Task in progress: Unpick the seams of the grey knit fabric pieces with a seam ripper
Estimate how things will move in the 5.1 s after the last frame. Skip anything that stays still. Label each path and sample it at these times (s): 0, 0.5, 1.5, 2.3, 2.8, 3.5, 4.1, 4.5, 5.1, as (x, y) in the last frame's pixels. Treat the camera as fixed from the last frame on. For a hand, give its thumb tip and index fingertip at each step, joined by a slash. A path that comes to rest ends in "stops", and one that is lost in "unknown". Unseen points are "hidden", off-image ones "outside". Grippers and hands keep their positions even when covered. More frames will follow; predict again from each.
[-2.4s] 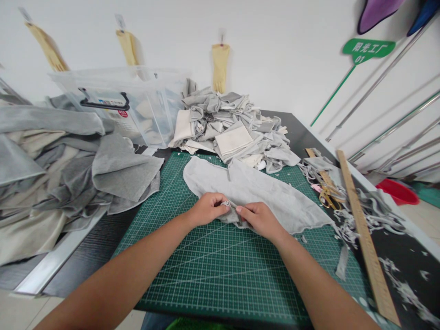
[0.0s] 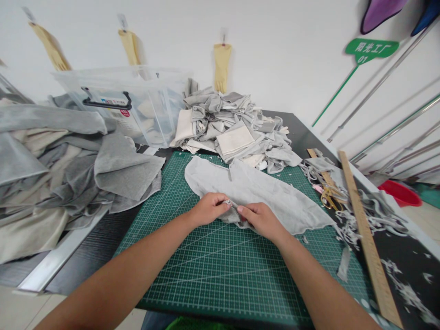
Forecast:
left hand: (231, 206)/(231, 210) (231, 206)/(229, 205) (227, 195)/(218, 203) (229, 199)/(224, 201) (229, 199)/(225, 202) (230, 198)/(226, 204) (232, 203)/(228, 205) stops
right hand: (239, 207)/(244, 223) (239, 206)/(245, 223) (238, 207)/(242, 224) (238, 208)/(243, 224) (243, 202)/(246, 217) (236, 207)/(235, 223) stops

